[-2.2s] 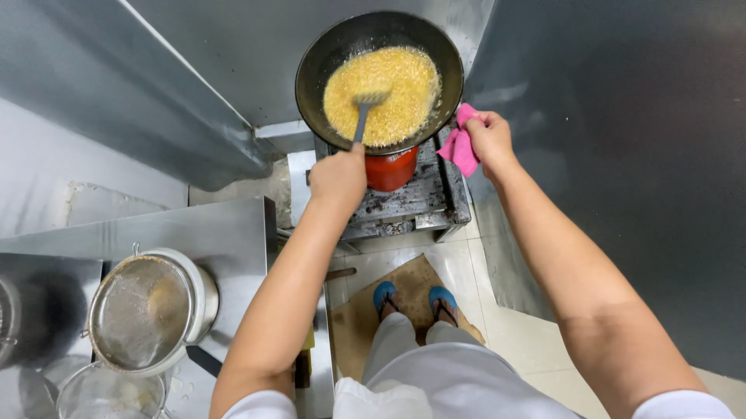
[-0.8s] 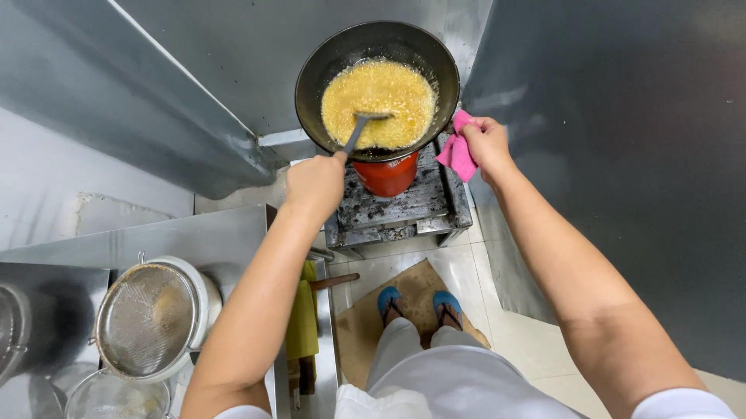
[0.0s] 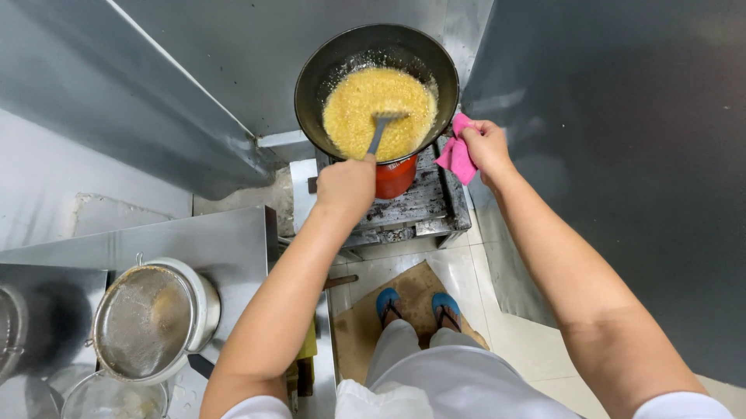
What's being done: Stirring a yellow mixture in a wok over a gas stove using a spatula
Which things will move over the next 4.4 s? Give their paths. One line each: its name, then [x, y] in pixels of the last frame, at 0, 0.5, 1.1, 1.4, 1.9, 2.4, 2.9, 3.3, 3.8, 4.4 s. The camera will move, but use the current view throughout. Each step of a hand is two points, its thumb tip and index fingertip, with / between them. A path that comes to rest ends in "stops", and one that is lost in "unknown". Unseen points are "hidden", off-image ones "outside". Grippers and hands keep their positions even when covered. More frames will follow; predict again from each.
gray slotted spatula: [380, 127] [374, 119] [364, 129] [361, 113] [358, 136] [372, 119] [361, 115] [375, 115] [363, 113] [363, 131]
left hand: [358, 177]/[362, 174] [355, 174]/[360, 165] [359, 183]/[361, 177] [348, 150]/[348, 150] [326, 177]/[333, 173] [349, 174]/[355, 165] [350, 174]/[354, 166] [357, 173]/[362, 166] [352, 171]/[356, 168] [359, 179]/[362, 177]

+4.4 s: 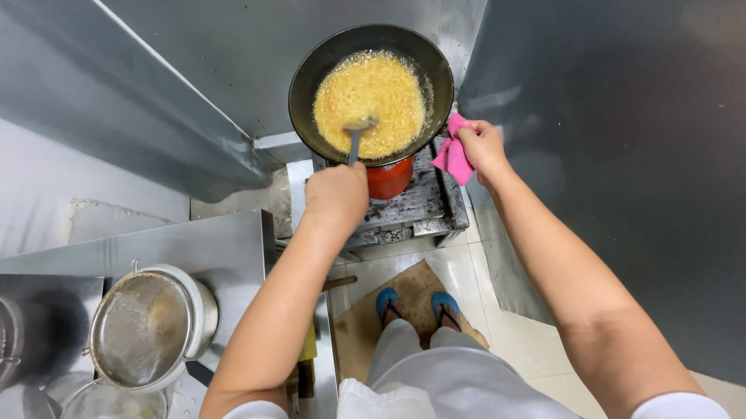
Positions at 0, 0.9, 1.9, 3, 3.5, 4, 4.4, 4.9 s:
gray slotted spatula: [356, 137] [331, 129] [365, 100] [338, 163] [369, 110] [349, 128] [328, 158] [346, 136]
left hand: [353, 185]/[356, 183] [314, 171]/[315, 172] [345, 152]/[353, 136] [309, 193]/[314, 185] [350, 157]/[353, 144] [326, 178]/[332, 166] [297, 191]/[303, 191] [316, 182]/[325, 169]

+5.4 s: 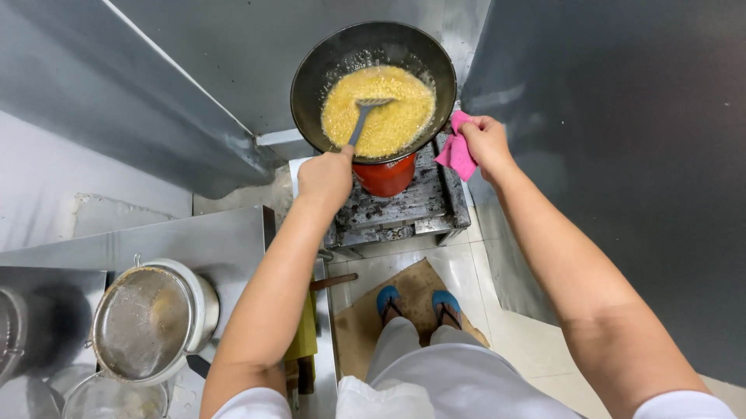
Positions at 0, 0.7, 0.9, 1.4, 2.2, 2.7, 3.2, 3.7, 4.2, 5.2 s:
gray slotted spatula: [362, 116] [357, 145] [364, 118] [359, 115] [377, 125] [369, 120] [360, 115] [346, 119] [351, 137] [365, 147]
left hand: [340, 171]/[347, 160] [342, 189]/[349, 185] [345, 171]/[353, 165] [345, 172]/[351, 166] [358, 176]/[363, 171] [353, 176]/[357, 169] [351, 174]/[355, 170] [335, 160]/[336, 149] [319, 183]/[330, 168] [331, 186]/[340, 173]

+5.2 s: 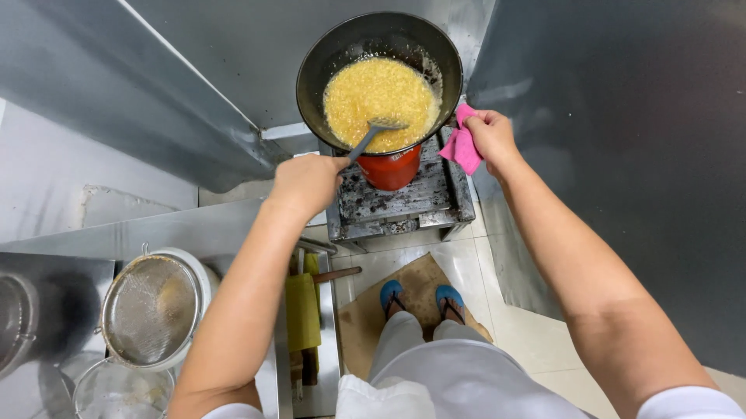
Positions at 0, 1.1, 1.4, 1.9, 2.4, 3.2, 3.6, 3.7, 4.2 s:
gray slotted spatula: [368, 136] [376, 119] [356, 131] [365, 137] [372, 138] [355, 124] [357, 116] [363, 127] [339, 123]
left hand: [335, 175]/[344, 162] [354, 168]/[361, 159] [345, 180]/[348, 176] [354, 183]/[357, 184] [359, 186]/[362, 178] [354, 176]/[354, 173] [353, 169]/[355, 161] [360, 179]/[360, 174] [312, 166]/[321, 162]

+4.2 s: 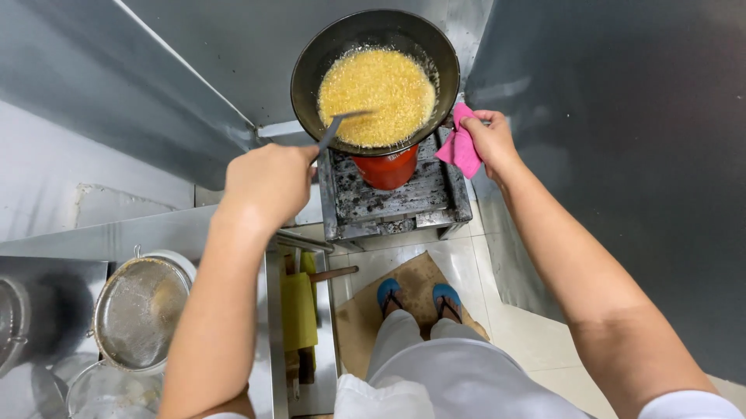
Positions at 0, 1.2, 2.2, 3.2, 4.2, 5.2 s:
gray slotted spatula: [335, 125] [365, 104] [354, 130] [324, 120] [324, 108] [349, 104]
pink cloth: [460, 144] [461, 142] [460, 142] [512, 221] [527, 317] [538, 358]
left hand: [307, 169]/[316, 165] [347, 162]/[352, 154] [349, 181]/[350, 178] [303, 152]/[309, 147] [317, 167]/[314, 149] [317, 149]/[329, 132]
right hand: [462, 116]/[471, 113] [464, 118]/[468, 117] [465, 118]/[469, 117] [519, 198]/[519, 199] [532, 292]/[536, 299] [548, 338]/[550, 343]

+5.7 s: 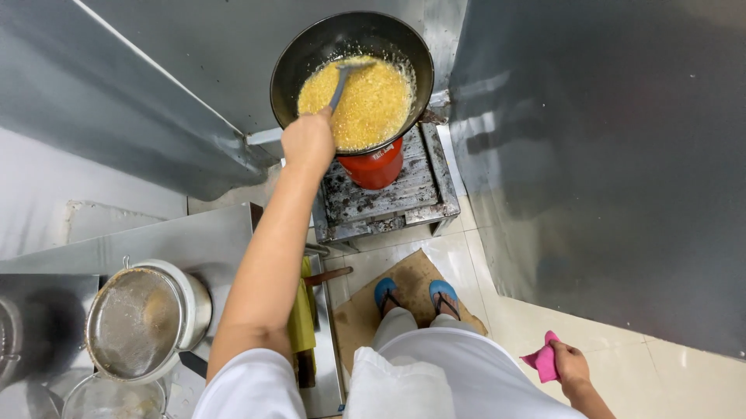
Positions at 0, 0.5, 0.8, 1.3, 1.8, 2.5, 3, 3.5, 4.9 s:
gray slotted spatula: [343, 79] [337, 135] [314, 140] [333, 121] [348, 77] [319, 140] [321, 150] [333, 86] [330, 141]
pink cloth: [543, 358] [536, 346] [536, 344] [541, 355] [541, 358] [537, 339] [538, 345] [540, 356] [539, 354]
left hand: [315, 133]/[328, 111] [285, 194]/[315, 166] [269, 184]/[287, 169] [297, 165]/[314, 148] [314, 133]/[330, 110] [283, 201]/[303, 175] [283, 191]/[300, 175] [313, 131]/[317, 116] [297, 180]/[313, 165]
right hand: [553, 338]/[555, 345] [546, 326]/[549, 332] [544, 324]/[546, 330] [549, 334]/[553, 341] [550, 337]/[554, 344] [544, 318]/[546, 324] [545, 324]/[548, 329] [548, 334]/[553, 342] [546, 333]/[551, 341]

